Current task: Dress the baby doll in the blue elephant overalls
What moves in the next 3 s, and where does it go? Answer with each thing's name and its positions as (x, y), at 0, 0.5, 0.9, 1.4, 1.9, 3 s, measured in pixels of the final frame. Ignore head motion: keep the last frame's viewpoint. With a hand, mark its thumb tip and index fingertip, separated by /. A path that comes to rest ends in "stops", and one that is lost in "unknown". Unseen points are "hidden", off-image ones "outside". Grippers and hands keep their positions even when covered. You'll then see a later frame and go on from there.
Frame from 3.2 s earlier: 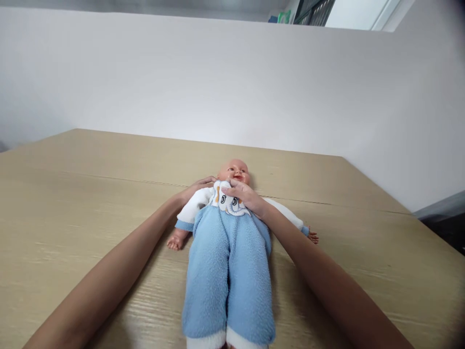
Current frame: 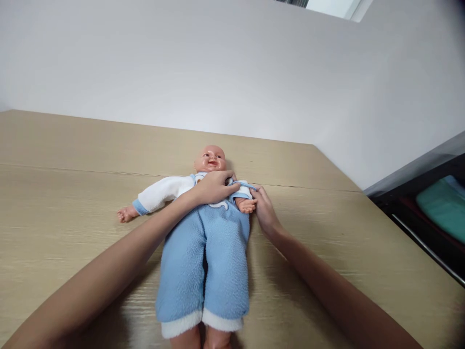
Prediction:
left hand: (240, 184)/(231, 188) (234, 178)/(233, 176) (230, 179)/(233, 176) (233, 182)/(234, 181) (235, 183)/(238, 180) (249, 204)/(246, 199)

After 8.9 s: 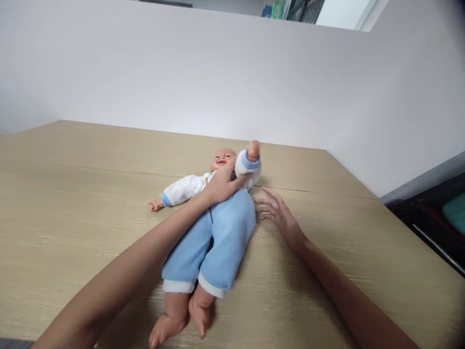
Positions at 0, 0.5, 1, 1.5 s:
left hand: (246, 171)/(245, 158) (211, 186)/(211, 182) (196, 194)/(196, 198) (197, 197)/(194, 207)
right hand: (276, 198)/(262, 192) (290, 194)/(266, 193) unknown

